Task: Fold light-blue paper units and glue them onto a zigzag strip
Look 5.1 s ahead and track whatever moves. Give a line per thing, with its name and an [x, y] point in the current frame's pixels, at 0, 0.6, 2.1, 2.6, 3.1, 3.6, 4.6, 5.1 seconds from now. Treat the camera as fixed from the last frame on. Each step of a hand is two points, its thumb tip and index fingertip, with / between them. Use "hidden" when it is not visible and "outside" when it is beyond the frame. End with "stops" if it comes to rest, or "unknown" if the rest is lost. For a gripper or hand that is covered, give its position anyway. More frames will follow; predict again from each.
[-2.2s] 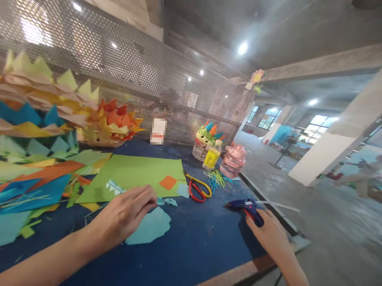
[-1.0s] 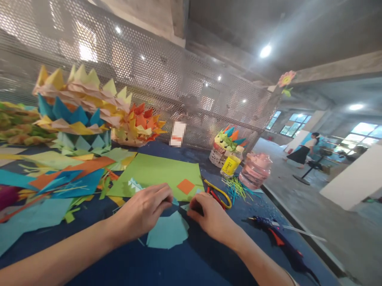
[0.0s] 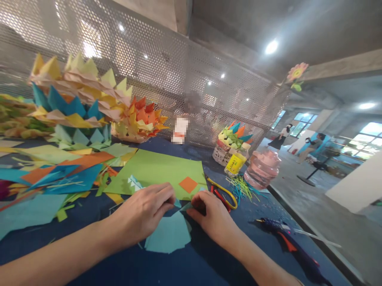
light-blue zigzag paper strip: [141, 188] [140, 188] [141, 189] [140, 189] [140, 188] [141, 188] [143, 184] [152, 176]
left hand: [171, 200]/[170, 208] [171, 201]/[173, 207] [172, 203]/[172, 209] [172, 203]/[172, 210] [173, 204]/[172, 215] [177, 206]/[181, 211] [173, 211]/[173, 224] [175, 206]/[175, 221]
right hand: [190, 211]/[193, 209] [191, 200]/[190, 203] [187, 206]/[186, 208] [185, 208]/[184, 210] [187, 210]/[183, 212] [186, 213]/[183, 214] [180, 219]/[179, 221] [182, 215]/[179, 220]

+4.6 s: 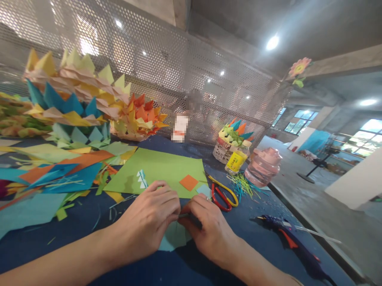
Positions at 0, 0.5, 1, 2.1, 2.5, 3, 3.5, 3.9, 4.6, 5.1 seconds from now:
light-blue zigzag paper strip: [144, 183] [152, 175] [175, 189] [166, 188] stops
light-blue paper square: hidden hidden hidden hidden hidden [178, 221] [178, 219] [180, 219] [180, 209] [181, 197]
left hand: [174, 209]/[174, 222] [176, 204]/[176, 219] [169, 188]/[182, 181] [167, 235]/[172, 218] [167, 231]/[170, 219] [166, 217]/[166, 220] [174, 217]/[172, 219] [174, 215]/[172, 217] [180, 205]/[175, 207] [182, 194]/[176, 199]
right hand: [182, 217]/[180, 219] [183, 213]/[181, 218] [195, 197]/[190, 198] [194, 200]/[188, 197] [194, 203]/[188, 203] [190, 212]/[181, 212] [178, 223]/[180, 219] [188, 208]/[187, 216] [194, 198]/[194, 206] [188, 209]/[187, 196]

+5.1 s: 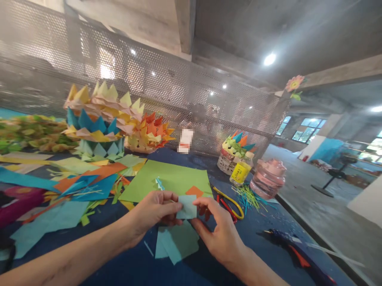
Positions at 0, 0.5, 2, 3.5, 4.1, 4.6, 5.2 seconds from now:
light-blue zigzag paper strip: [161, 186] [161, 186] [161, 186] [161, 186] [173, 201] [171, 191] [182, 193]
light-blue paper square: [187, 207] [191, 210] [191, 212] [188, 215] [186, 231] stops
left hand: [188, 204]/[183, 208] [193, 223]/[193, 213] [191, 217]/[187, 225] [188, 220]/[175, 227] [189, 240]/[173, 239] [163, 166]/[162, 169] [171, 184]/[171, 187]
right hand: [194, 219]/[193, 206] [194, 213]/[198, 220] [193, 212]/[198, 228] [192, 219]/[200, 228] [197, 208]/[196, 201] [202, 196]/[198, 197] [204, 197]/[199, 199]

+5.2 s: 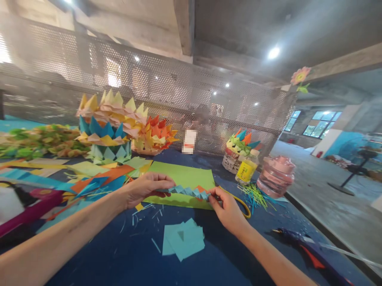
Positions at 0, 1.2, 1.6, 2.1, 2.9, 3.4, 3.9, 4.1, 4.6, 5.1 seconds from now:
light-blue zigzag paper strip: [186, 191] [187, 204] [188, 204] [187, 197] [160, 189] stops
light-blue paper square: [190, 229] [190, 229] [190, 229] [190, 229] [191, 229] [193, 218] [191, 209] [191, 208] stops
left hand: [175, 184]/[175, 187] [183, 197]/[182, 203] [183, 197]/[181, 203] [180, 192]/[179, 196] [175, 186]/[178, 181] [196, 220]/[199, 218] [195, 218]/[197, 211] [194, 215]/[196, 210] [197, 221]/[200, 209] [195, 220]/[196, 207]
right hand: [208, 196]/[204, 199] [199, 208]/[198, 200] [199, 210]/[198, 201] [210, 200]/[206, 192] [194, 236]/[197, 232] [201, 217]/[197, 222] [193, 225]/[194, 223] [195, 222]/[195, 222] [199, 214]/[199, 218] [198, 214]/[199, 216]

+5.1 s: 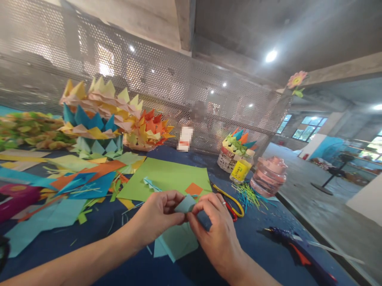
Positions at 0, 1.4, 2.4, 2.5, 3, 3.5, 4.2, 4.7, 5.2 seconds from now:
left hand: [190, 219]/[192, 206] [188, 199]/[185, 205] [188, 204]/[185, 204] [190, 208]/[188, 209] [191, 213]/[182, 216] [191, 219]/[187, 218] [192, 216]/[190, 203] [190, 210]/[187, 215] [190, 208]/[183, 208]
right hand: [193, 213]/[194, 215] [194, 214]/[194, 196] [193, 215]/[187, 216] [194, 215]/[186, 217] [192, 214]/[191, 215] [192, 215]/[197, 204] [192, 213]/[202, 199] [198, 214]/[188, 212] [192, 215]/[184, 216]

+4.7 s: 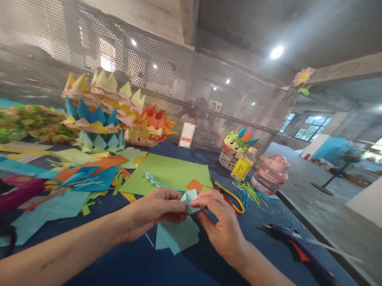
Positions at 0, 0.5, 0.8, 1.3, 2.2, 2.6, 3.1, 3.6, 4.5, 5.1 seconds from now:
left hand: [192, 205]/[189, 210] [192, 204]/[185, 203] [191, 210]/[185, 204] [194, 215]/[190, 213] [189, 200]/[183, 204] [191, 201]/[185, 206] [192, 212]/[188, 205] [190, 214]/[188, 203] [194, 215]/[189, 206] [190, 211]/[188, 199]
right hand: [200, 209]/[190, 207] [193, 211]/[186, 211] [190, 210]/[193, 209] [192, 208]/[197, 211] [199, 210]/[196, 192] [194, 212]/[188, 212] [192, 214]/[190, 213] [192, 212]/[193, 216] [193, 209]/[199, 203] [192, 209]/[192, 208]

